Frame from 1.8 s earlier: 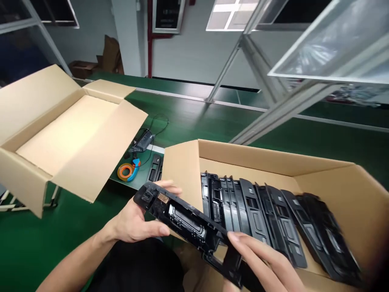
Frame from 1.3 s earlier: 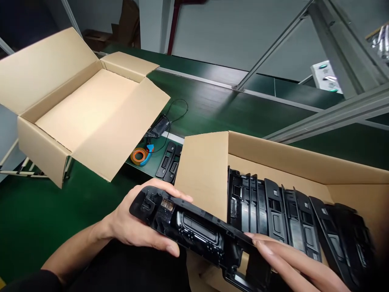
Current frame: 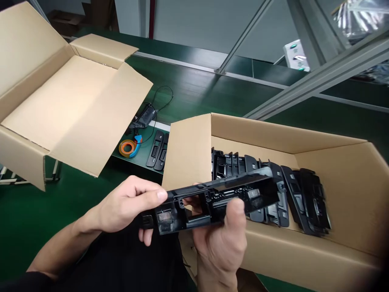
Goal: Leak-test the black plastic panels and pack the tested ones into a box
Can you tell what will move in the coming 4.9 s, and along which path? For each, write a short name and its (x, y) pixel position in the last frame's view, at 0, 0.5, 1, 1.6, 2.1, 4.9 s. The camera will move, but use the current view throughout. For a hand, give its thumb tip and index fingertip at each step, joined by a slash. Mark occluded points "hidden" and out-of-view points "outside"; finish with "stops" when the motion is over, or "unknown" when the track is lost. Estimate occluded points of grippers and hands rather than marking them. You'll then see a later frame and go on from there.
black plastic panel: (210, 204) (210, 212) (212, 216) (211, 216) (208, 217) (187, 238)
left hand: (170, 189)/(159, 219) (167, 186)/(157, 220) (165, 180)/(160, 219) (166, 181)/(155, 217) (165, 181)/(155, 217) (140, 178)/(145, 172)
right hand: (238, 192)/(201, 177) (255, 208)/(190, 164) (252, 227)/(174, 189) (249, 226)/(198, 180) (241, 214)/(194, 176) (185, 273)/(170, 225)

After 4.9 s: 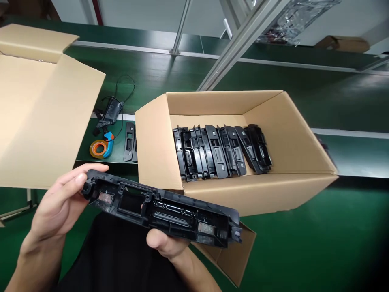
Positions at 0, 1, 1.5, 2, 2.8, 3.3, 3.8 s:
black plastic panel: (161, 211) (149, 206) (150, 200) (237, 151) (171, 157) stops
left hand: (89, 171)/(103, 164) (106, 172)/(109, 174) (116, 174)/(114, 175) (143, 184)/(144, 182) (145, 199)/(146, 186) (137, 193)/(138, 183) (143, 188)/(141, 177)
right hand: (144, 242)/(138, 206) (139, 226)/(125, 200) (147, 224)/(143, 186) (243, 140)/(224, 136) (170, 143)/(174, 155) (253, 134)/(259, 138) unknown

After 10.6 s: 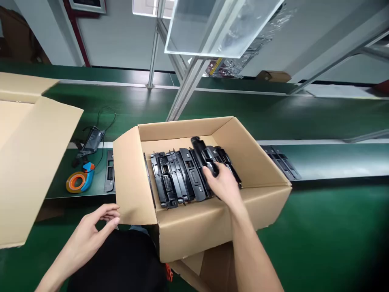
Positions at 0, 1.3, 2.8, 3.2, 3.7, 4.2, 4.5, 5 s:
black plastic panel: (207, 165) (157, 184) hidden hidden hidden hidden hidden hidden
black plastic panel: hidden (209, 173) (97, 259) (96, 257) (53, 253) outside outside outside
left hand: (117, 215)/(119, 207) (125, 226)/(128, 215) outside/(88, 228) outside/(87, 229) (0, 285)/(42, 224) outside outside outside
right hand: (203, 167)/(209, 163) (202, 167)/(207, 166) (121, 227)/(123, 228) (115, 225)/(119, 228) (101, 209)/(102, 220) (48, 240)/(58, 239) (4, 258)/(23, 257) outside

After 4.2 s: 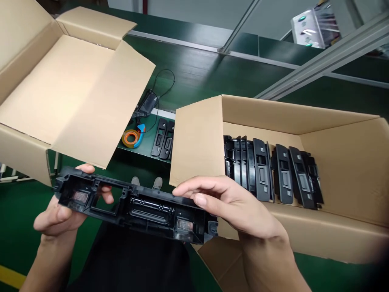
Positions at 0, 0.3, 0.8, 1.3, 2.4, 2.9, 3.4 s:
black plastic panel: (135, 207) (106, 211) (85, 215) (99, 199) outside outside outside
left hand: (60, 207)/(88, 163) (26, 216)/(59, 171) (2, 227)/(37, 186) (39, 208)/(57, 179) outside outside outside
right hand: (188, 194)/(170, 192) (151, 194)/(142, 194) (124, 189)/(120, 196) (128, 183)/(127, 183) outside outside outside

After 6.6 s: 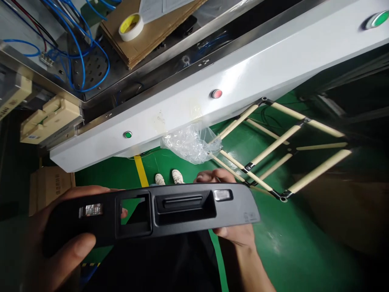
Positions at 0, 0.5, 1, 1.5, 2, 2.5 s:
black plastic panel: (155, 215) (132, 207) (151, 219) (151, 235) (158, 224) (157, 216)
right hand: (218, 230)/(214, 173) (194, 220)/(197, 171) (207, 215)/(192, 174) (197, 207)/(179, 176) (197, 212)/(178, 177) (193, 212)/(177, 175)

